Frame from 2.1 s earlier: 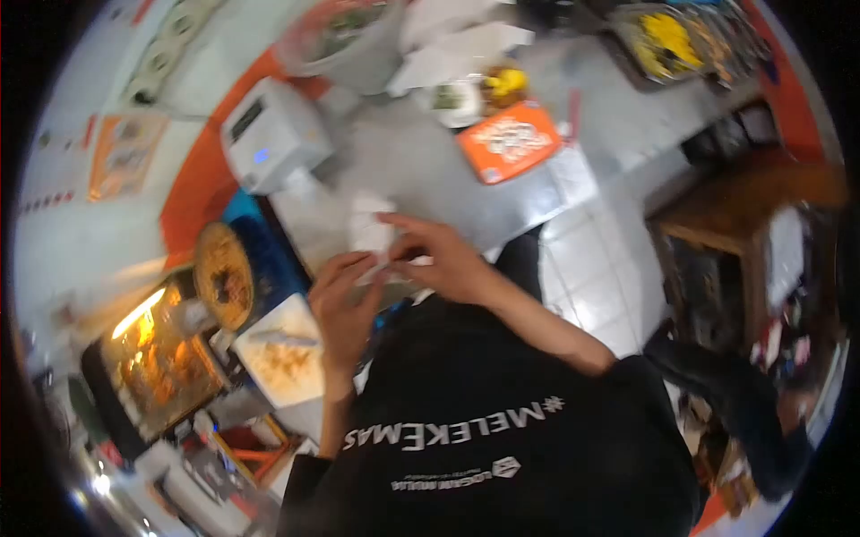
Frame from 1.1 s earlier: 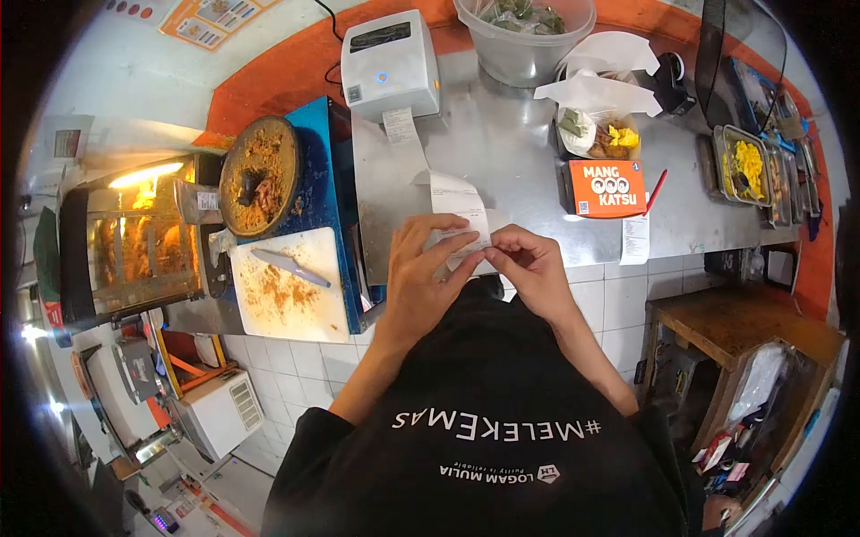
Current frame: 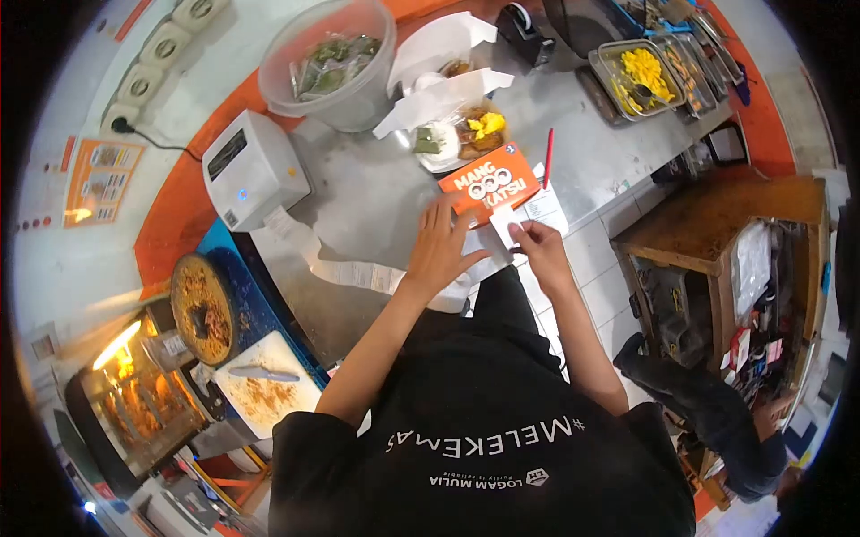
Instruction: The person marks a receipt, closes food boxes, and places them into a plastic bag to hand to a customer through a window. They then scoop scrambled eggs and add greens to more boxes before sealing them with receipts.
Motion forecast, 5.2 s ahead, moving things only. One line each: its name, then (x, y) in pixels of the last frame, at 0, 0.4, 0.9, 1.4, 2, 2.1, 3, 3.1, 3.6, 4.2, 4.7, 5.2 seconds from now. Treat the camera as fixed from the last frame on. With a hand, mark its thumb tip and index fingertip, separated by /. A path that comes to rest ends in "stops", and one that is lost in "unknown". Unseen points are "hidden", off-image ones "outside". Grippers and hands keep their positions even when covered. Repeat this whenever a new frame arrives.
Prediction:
orange Mang Katsu food box: (460, 136) (460, 136) (460, 136) (457, 135) (447, 136) (447, 139) stops
long white label strip: (357, 274) (357, 274) (357, 274) (357, 274) (357, 274) (357, 274) (357, 274) (357, 274) (357, 274) (351, 259) (349, 249) (347, 260)
small white sticker label: (505, 226) (502, 212) (500, 205) stops
small white sticker label: hidden hidden hidden hidden hidden hidden hidden hidden hidden (381, 283) (367, 282) (445, 191)
left hand: (486, 251)/(480, 218) (490, 219)/(484, 194) (488, 220)/(482, 193) (453, 159)/(437, 133) (435, 153)/(401, 132) (441, 157)/(405, 134) (428, 181)/(415, 148) (427, 181)/(417, 147) (393, 270)/(383, 274) (378, 281)/(366, 277) (345, 286)/(341, 284) (422, 216)/(409, 186)
right hand: (510, 226)/(506, 236) (503, 205)/(509, 221) (512, 215)/(527, 224) (504, 131)/(486, 92) (474, 123)/(466, 98) (476, 129)/(467, 102) (485, 141)/(457, 123) (485, 144)/(459, 126) (443, 240)/(429, 224) (399, 274)/(391, 269) (393, 277)/(385, 272) (449, 197)/(444, 198)

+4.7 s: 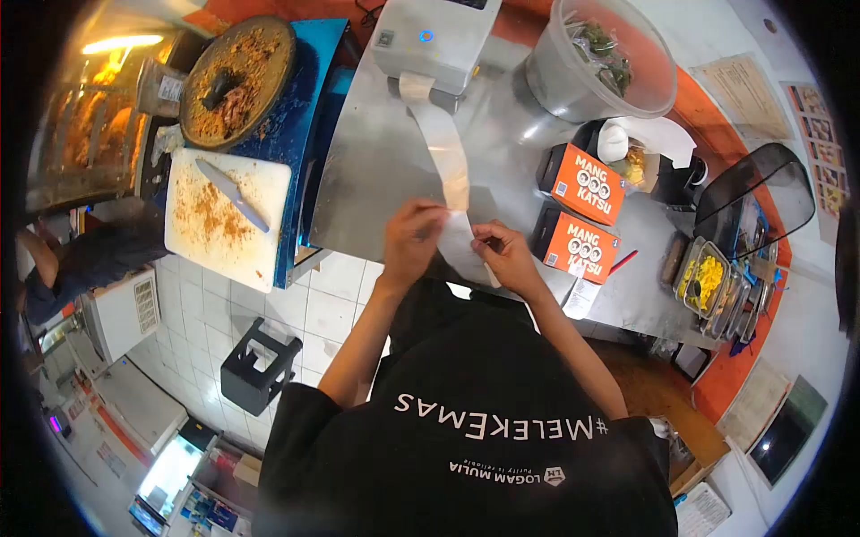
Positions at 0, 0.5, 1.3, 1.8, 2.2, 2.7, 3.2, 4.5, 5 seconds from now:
orange Mang Katsu food box: (586, 184) (586, 184) (540, 149) (536, 147) (543, 148) (534, 150) stops
orange Mang Katsu food box: (630, 153) (630, 153) (630, 153) (630, 153) (630, 153) (635, 162) (621, 167) (619, 177) (623, 175)
long white label strip: (454, 181) (436, 181) stops
small white sticker label: (456, 228) (588, 239) (569, 187) (554, 166) stops
left hand: (441, 216)/(439, 211) (563, 240)/(587, 218) (555, 186)/(548, 150) (547, 180)/(548, 143) (562, 185)/(568, 146) (640, 168)/(656, 148) (632, 190)/(644, 145) (626, 201)/(633, 149) (618, 184)/(638, 162)
right hand: (473, 244)/(468, 232) (587, 248)/(579, 241) (575, 191)/(564, 193) (555, 170)/(552, 180) (570, 181)/(576, 180) (681, 185)/(681, 155) (652, 197)/(665, 176) (647, 212)/(668, 180) (654, 205)/(658, 181)

